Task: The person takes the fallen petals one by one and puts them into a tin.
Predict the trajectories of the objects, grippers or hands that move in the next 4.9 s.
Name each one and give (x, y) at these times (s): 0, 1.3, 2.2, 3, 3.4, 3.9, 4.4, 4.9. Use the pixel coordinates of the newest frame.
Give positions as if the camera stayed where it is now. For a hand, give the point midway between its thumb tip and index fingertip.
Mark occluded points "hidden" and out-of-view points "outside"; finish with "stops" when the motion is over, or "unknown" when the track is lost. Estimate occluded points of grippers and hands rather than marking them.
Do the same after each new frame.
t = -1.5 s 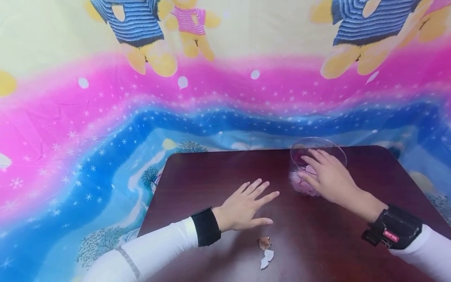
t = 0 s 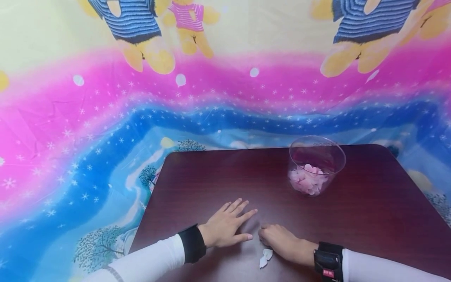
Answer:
brown dried petal: (264, 240) (292, 213) (308, 188) (319, 168) hidden hidden hidden (318, 181)
right hand: (266, 242) (294, 212) (309, 183) (318, 163) (314, 162) (309, 167) (293, 183) (278, 207)

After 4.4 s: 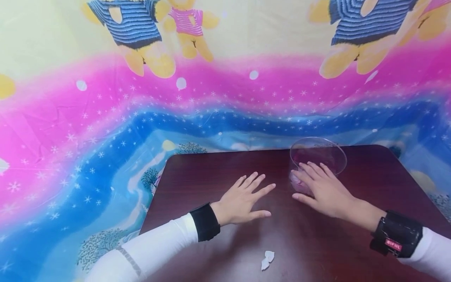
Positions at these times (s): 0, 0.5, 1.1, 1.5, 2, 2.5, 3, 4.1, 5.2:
white two-lobed petal: (268, 259) (268, 259) (268, 259) (268, 259) (267, 259) (267, 254) (270, 228) (281, 199) (310, 170)
right hand: (293, 184) (279, 208) (268, 235) (261, 259) (269, 258) (271, 254) (272, 229) (284, 202) (312, 174)

